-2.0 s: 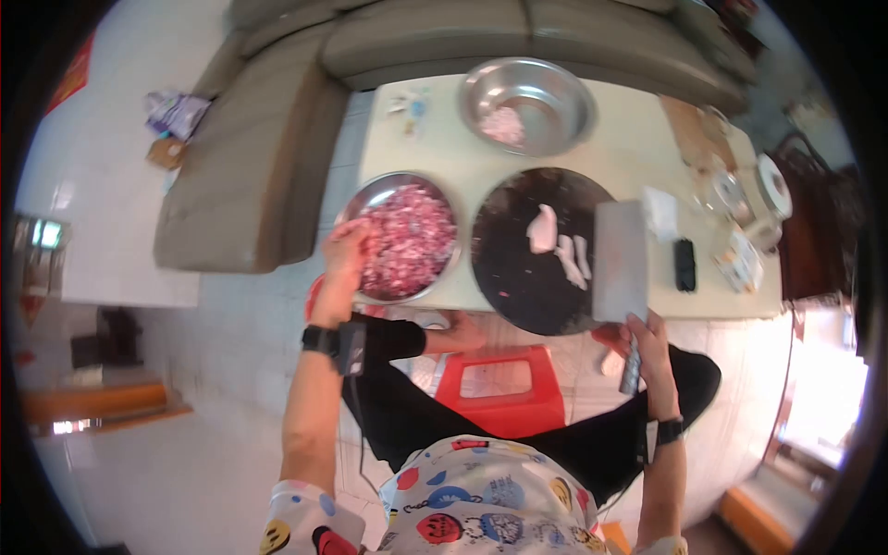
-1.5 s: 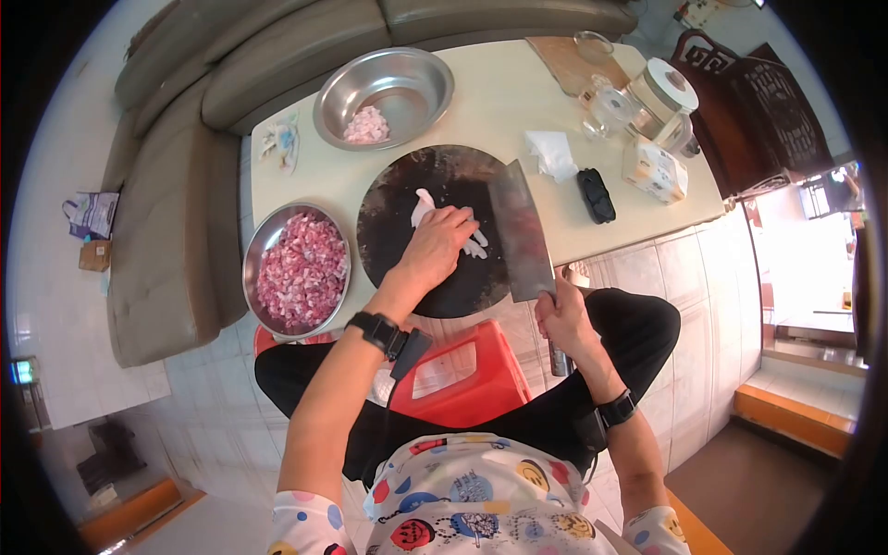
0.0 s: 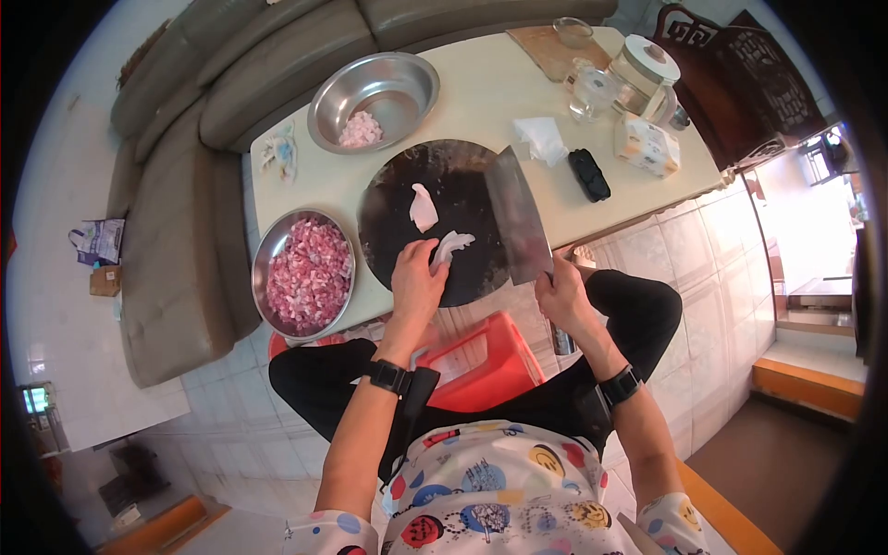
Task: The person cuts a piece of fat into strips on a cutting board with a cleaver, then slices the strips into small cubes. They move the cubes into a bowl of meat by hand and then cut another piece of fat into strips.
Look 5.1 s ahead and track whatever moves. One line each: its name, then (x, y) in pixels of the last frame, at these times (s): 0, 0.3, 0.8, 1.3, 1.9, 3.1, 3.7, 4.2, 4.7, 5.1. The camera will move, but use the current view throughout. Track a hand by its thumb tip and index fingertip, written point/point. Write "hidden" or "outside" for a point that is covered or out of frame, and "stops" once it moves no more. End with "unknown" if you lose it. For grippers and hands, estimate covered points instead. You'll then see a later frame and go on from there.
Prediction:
steel cleaver: (523, 233) (525, 234) (525, 233) (526, 232) (527, 233) (504, 239) (485, 240) (468, 243) (466, 239) (498, 223)
bunch of thin pork fat strips: (450, 247) (441, 245) (432, 247) (451, 235) (460, 232) (468, 237) (471, 236) (470, 236) (468, 233) (455, 247)
left hand: (439, 263)/(432, 241) (420, 248)/(421, 238) (416, 243)/(421, 231) (448, 248)/(447, 229) (454, 230)/(456, 218) (467, 248)/(464, 233) (469, 247)/(470, 239) (469, 251)/(470, 240) (469, 251)/(468, 243) (447, 234)/(448, 218)
right hand: (540, 272)/(542, 269) (542, 275)/(534, 260) (540, 274)/(539, 271) (541, 275)/(536, 267) (540, 279)/(544, 277) (538, 305)/(546, 304) (526, 301)/(531, 292) (515, 303)/(515, 292) (508, 294)/(511, 285) (518, 274)/(526, 275)

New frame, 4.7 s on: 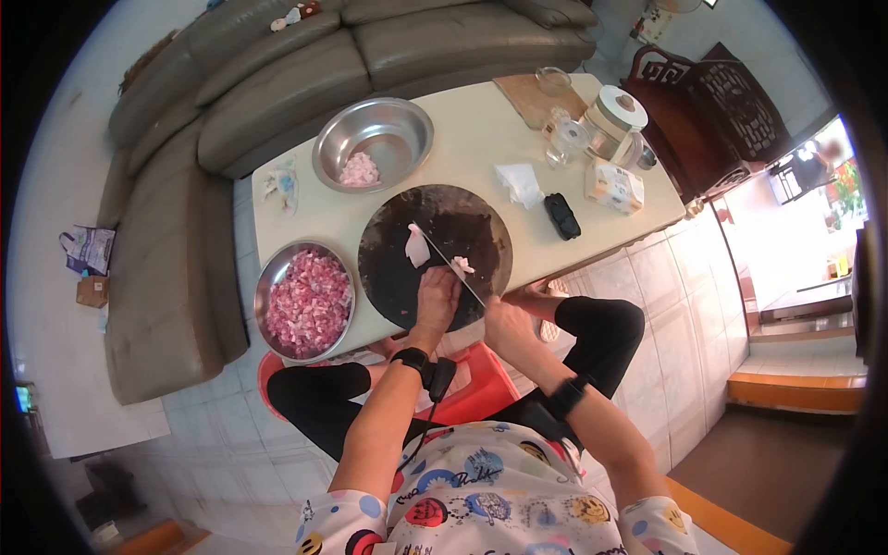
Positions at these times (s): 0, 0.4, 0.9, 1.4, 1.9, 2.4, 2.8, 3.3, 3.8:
steel cleaver: (457, 273) (484, 260) (473, 280) (472, 284) (466, 287) (461, 296) (480, 275) (460, 295) (460, 296)
bunch of thin pork fat strips: (458, 268) (447, 280) (447, 280) (447, 280) (455, 276) (452, 279) stops
slab of pale pork fat: (416, 247) (416, 247) (411, 236) (392, 235) stops
left hand: (457, 284)/(457, 277) (439, 269)/(441, 255) (421, 249)/(422, 234) (414, 269)/(414, 252) (452, 288)/(453, 277) (452, 289)/(450, 282) (453, 288)/(451, 275) (446, 293)/(445, 283) (446, 293)/(445, 281)
right hand: (493, 320)/(495, 312) (501, 303)/(508, 303) (502, 332)/(510, 329) (505, 342)/(512, 340) (503, 341)/(508, 336) (502, 347)/(504, 337) (509, 330)/(513, 324) (504, 349)/(512, 344) (513, 343)/(513, 336)

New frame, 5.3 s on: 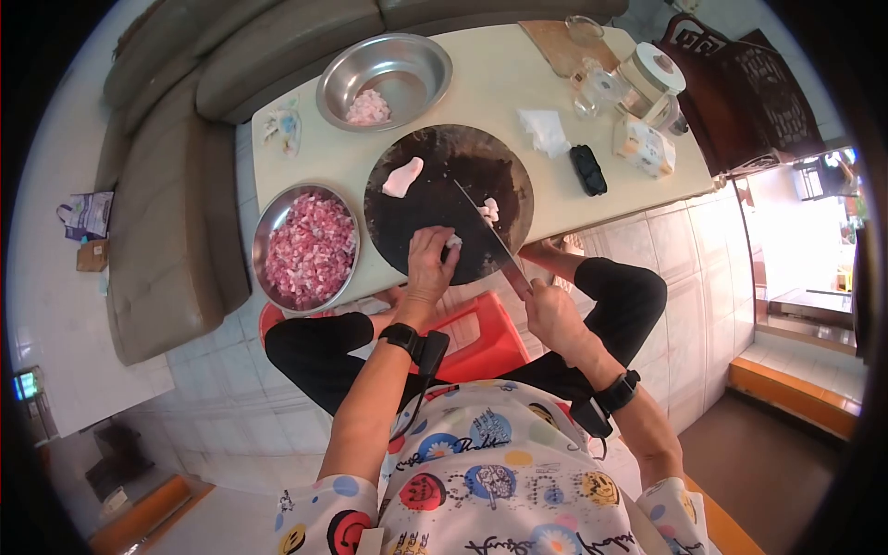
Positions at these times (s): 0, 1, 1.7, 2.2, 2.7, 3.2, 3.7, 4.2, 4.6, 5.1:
steel cleaver: (497, 244) (446, 250) (533, 231) (500, 227) (413, 100) (501, 143) (540, 213) (525, 206) (520, 195) (512, 217)
slab of pale pork fat: (402, 178) (402, 178) (402, 178) (402, 178) (402, 178) (409, 172) (402, 178) (402, 178) (402, 178) (437, 191)
handful of diced pork fat: (488, 211) (488, 211) (483, 215) (461, 201) (369, 108) stops
left hand: (454, 247)/(450, 235) (446, 250)/(445, 240) (473, 237)/(474, 208) (462, 210)/(457, 186) (361, 112)/(356, 97) (397, 164)/(400, 146) (469, 241)/(468, 237) (365, 107)/(362, 99) (373, 124)/(371, 118) (435, 194)/(435, 186)
right hand: (530, 301)/(536, 298) (486, 303)/(491, 292) (552, 272)/(552, 271) (522, 271)/(526, 284) (435, 138)/(444, 145) (526, 187)/(523, 195) (561, 264)/(560, 274) (547, 263)/(547, 275) (542, 249)/(542, 263) (533, 275)/(534, 288)

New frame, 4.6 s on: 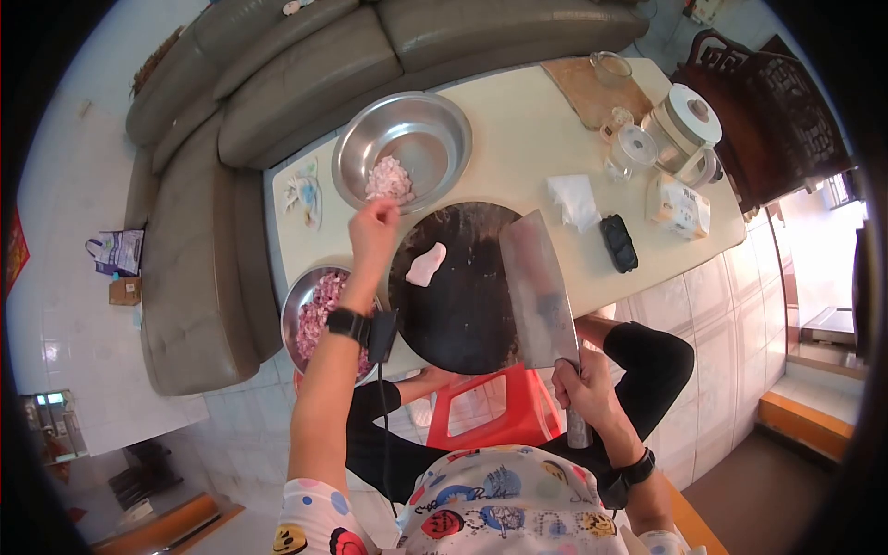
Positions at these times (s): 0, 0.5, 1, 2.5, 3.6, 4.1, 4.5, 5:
steel cleaver: (542, 304) (533, 326) (498, 328) (470, 303) (473, 333) (454, 313) (476, 342) (490, 314)
slab of pale pork fat: (426, 265) (461, 280) (465, 306) (460, 297) (454, 311) (454, 304) (455, 306) (457, 313)
left hand: (391, 210)/(388, 202) (459, 284)/(459, 274) (463, 324)/(453, 319) (466, 315)/(463, 305) (459, 325)/(455, 314) stops
right hand: (561, 363)/(560, 376) (551, 385)/(552, 395) (525, 390)/(533, 383) (489, 362)/(497, 356) (501, 394)/(511, 390) (491, 368)/(496, 361) (513, 391)/(517, 383) (516, 369)/(524, 364)

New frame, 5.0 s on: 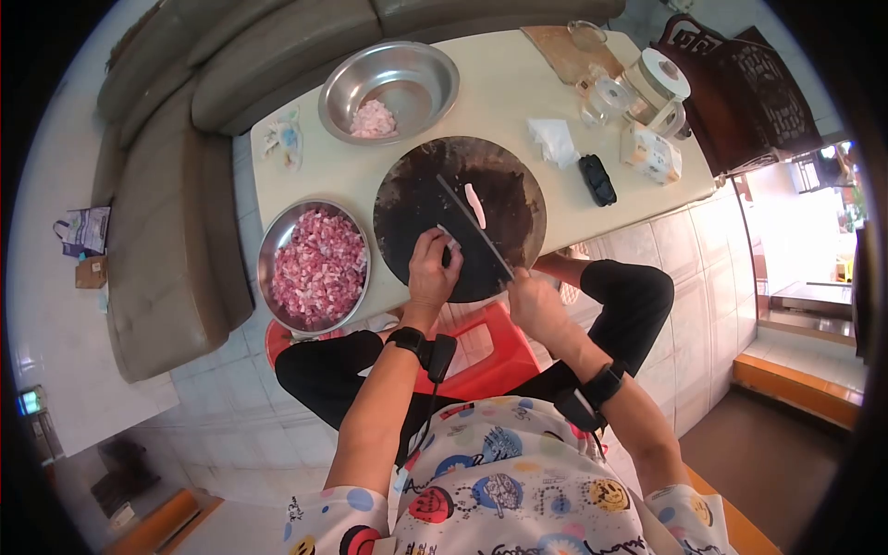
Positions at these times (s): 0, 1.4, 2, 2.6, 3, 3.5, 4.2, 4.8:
steel cleaver: (481, 234) (487, 260) (477, 256) (430, 214) (433, 222) (454, 243) (493, 242) (512, 258)
slab of pale pork fat: (447, 236) (446, 237) (445, 241) (435, 229) (436, 235) (440, 243) (429, 240) (441, 238)
left hand: (454, 248)/(448, 236) (439, 233)/(435, 229) (431, 232)/(425, 233) (429, 232)/(424, 233) (426, 230)/(423, 230) (432, 233)/(426, 232) (417, 245)/(418, 233) (429, 246)/(439, 233)
right hand: (510, 289)/(518, 285) (517, 316)/(525, 315) (519, 304)/(525, 301) (474, 265)/(475, 257) (472, 276)/(476, 271) (494, 300)/(497, 292) (517, 290)/(522, 290) (532, 310)/(533, 314)

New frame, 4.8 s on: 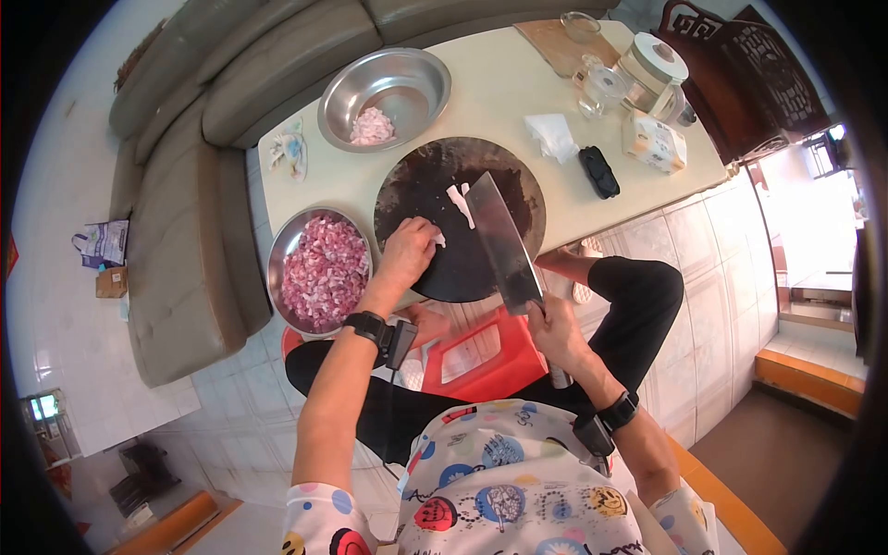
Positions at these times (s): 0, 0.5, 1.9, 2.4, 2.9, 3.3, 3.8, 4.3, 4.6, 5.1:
steel cleaver: (508, 255) (476, 261) (445, 266) (427, 255) (435, 259) (426, 255) (435, 259) (512, 237) (522, 246) (525, 232)
slab of pale pork fat: (438, 239) (440, 253) (432, 256) (436, 261) (426, 265) (429, 262) (415, 258) hidden hidden hidden
left hand: (428, 247)/(436, 234) (437, 263)/(435, 250) (432, 268)/(430, 261) (431, 268)/(431, 261) (429, 270)/(425, 262) (430, 269)/(426, 260) (418, 263)/(414, 251) (467, 255)/(461, 236) (453, 233)/(452, 227) (360, 123)/(361, 122)
right hand: (530, 307)/(532, 312) (509, 315)/(519, 312) (495, 315)/(501, 311) (473, 297)/(479, 294) (475, 303)/(487, 306) (464, 306)/(473, 305) (484, 308)/(489, 303) (532, 286)/(533, 287) (540, 294)/(541, 300) (548, 284)/(548, 300)

